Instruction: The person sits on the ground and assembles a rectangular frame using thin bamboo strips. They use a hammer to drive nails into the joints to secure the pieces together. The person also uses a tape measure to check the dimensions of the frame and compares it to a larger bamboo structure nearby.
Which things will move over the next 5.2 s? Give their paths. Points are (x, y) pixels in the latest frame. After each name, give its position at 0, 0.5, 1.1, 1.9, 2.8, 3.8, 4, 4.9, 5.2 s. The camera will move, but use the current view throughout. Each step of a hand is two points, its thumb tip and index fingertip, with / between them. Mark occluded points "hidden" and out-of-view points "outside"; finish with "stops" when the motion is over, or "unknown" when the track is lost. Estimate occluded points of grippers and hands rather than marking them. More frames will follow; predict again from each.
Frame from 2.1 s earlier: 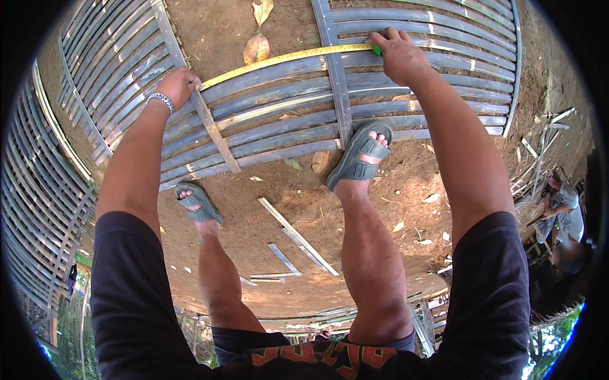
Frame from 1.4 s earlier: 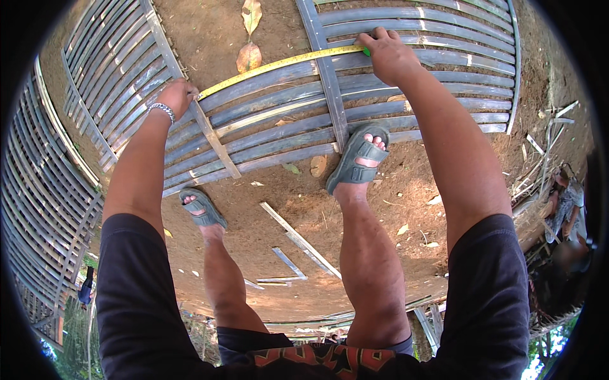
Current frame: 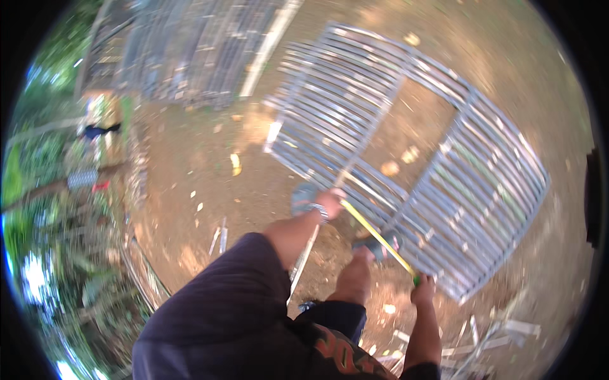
green tape measure with yellow blade: (417, 279) (498, 232) (485, 146) (481, 137) (481, 138) (425, 209) (381, 204) (210, 229) (188, 226)
left hand: (340, 209)/(340, 203) (413, 144)/(414, 139) (406, 107)/(406, 111) (420, 96)/(420, 100) (418, 94)/(414, 97) (403, 95)/(403, 93) (410, 80)/(413, 79) (293, 243)/(298, 240) (250, 269)/(254, 265)
right hand: (420, 289)/(421, 273) (497, 249)/(495, 232) (492, 163)/(484, 151) (486, 152)/(481, 140) (485, 151)/(480, 139) (418, 216)/(423, 205) (376, 210)/(387, 202) (206, 223)/(216, 231) (188, 211)/(198, 219)

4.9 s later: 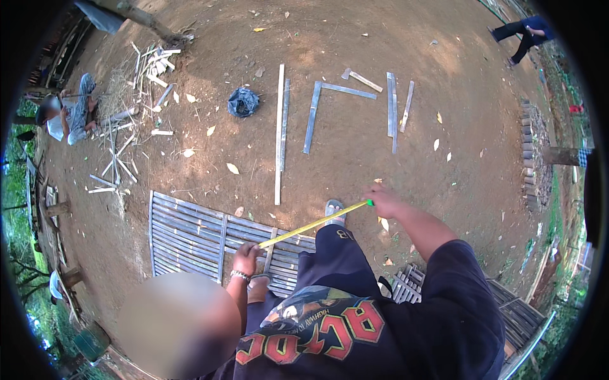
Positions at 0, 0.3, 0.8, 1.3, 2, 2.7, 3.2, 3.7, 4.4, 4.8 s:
green tape measure with yellow blade: (369, 202) (407, 195) (392, 143) (398, 128) (383, 105) (381, 102) stops
left hand: (256, 247)/(256, 247) (284, 204)/(285, 204) (288, 139)/(287, 142) (317, 123)/(313, 126) (309, 95)/(307, 97) (311, 87)/(309, 88) (312, 87)/(310, 87) (310, 87)/(307, 88) (350, 99)/(350, 89) (327, 94)/(317, 80)
right hand: (376, 209)/(363, 200) (414, 207)/(401, 197) (398, 153)/(388, 146) (404, 137)/(394, 131) (388, 110)/(380, 103) (387, 108)/(379, 101) (389, 107)/(382, 101) (388, 107)/(381, 100) stops

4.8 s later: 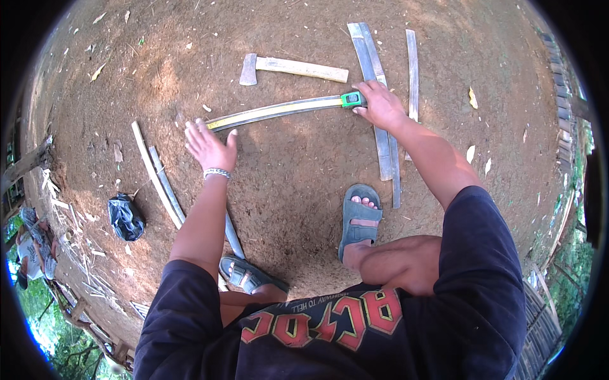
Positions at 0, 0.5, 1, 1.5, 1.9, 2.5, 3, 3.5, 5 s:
wide gray bamboo strip: (369, 78) (369, 78) (375, 98) (377, 101) (395, 106) (319, 193) (305, 177) (302, 182) (303, 176)
right hand: (359, 110)/(357, 87) (368, 112)/(370, 89) (382, 139)/(392, 123) (379, 141)/(395, 132) (397, 137)/(414, 130) (317, 249)/(329, 237) (309, 232)/(323, 217) (302, 190)/(314, 171) (301, 179)/(311, 159)

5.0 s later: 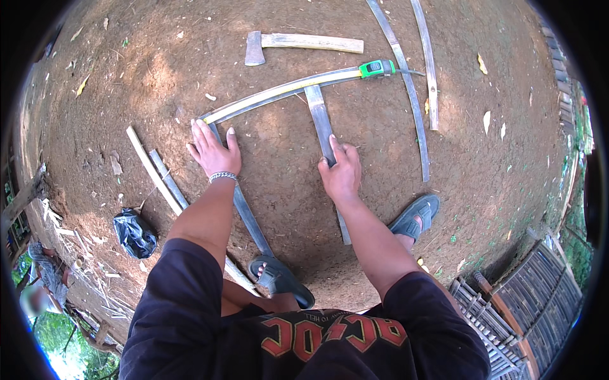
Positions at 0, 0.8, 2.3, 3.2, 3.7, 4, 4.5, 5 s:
right hand: (324, 162)/(332, 139) (329, 92)/(332, 64) (315, 124)/(328, 99) (315, 125)/(326, 99) (363, 58)/(380, 39) (364, 63)/(374, 47) (365, 75)/(376, 58) (369, 80)/(369, 63)

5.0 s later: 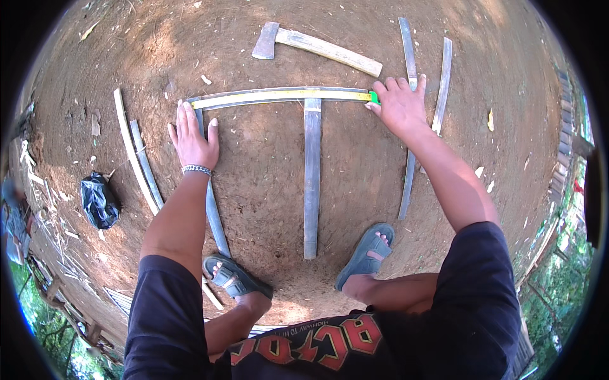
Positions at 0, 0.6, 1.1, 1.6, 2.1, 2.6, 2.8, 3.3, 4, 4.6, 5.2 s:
green tape measure with yellow blade: (374, 97) (363, 94) (361, 95) (362, 95) (364, 95) (364, 95) (361, 95) (365, 96) (367, 96) (371, 100) (392, 101)
left hand: (212, 121)/(185, 102) (216, 116)/(181, 104) (316, 151)/(294, 129) (314, 147)/(293, 128) (314, 148)/(289, 129) (181, 111)/(175, 111) (181, 109)/(178, 110) stops
right hand: (374, 106)/(379, 88) (369, 104)/(363, 90) (368, 102)/(362, 89) (369, 102)/(363, 89) (369, 101)/(363, 90) (369, 101)/(362, 89) (368, 101)/(363, 89) (370, 103)/(364, 89) (371, 102)/(365, 90) (369, 105)/(365, 88) (332, 105)/(329, 86)

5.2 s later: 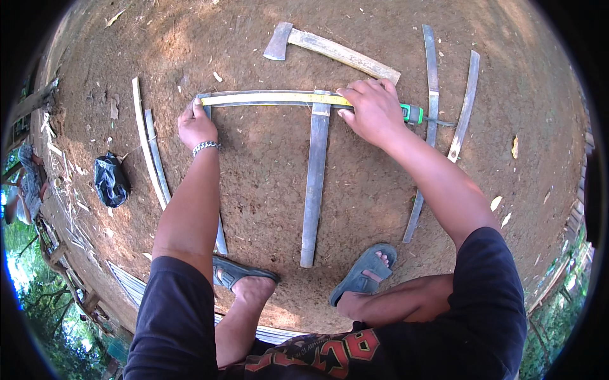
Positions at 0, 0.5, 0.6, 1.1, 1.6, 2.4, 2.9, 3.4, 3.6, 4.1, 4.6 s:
right hand: (344, 112)/(343, 93) (337, 110)/(337, 93) (337, 110)/(336, 94) (336, 107)/(335, 95) (336, 109)/(335, 95) (334, 107)/(333, 96) stops

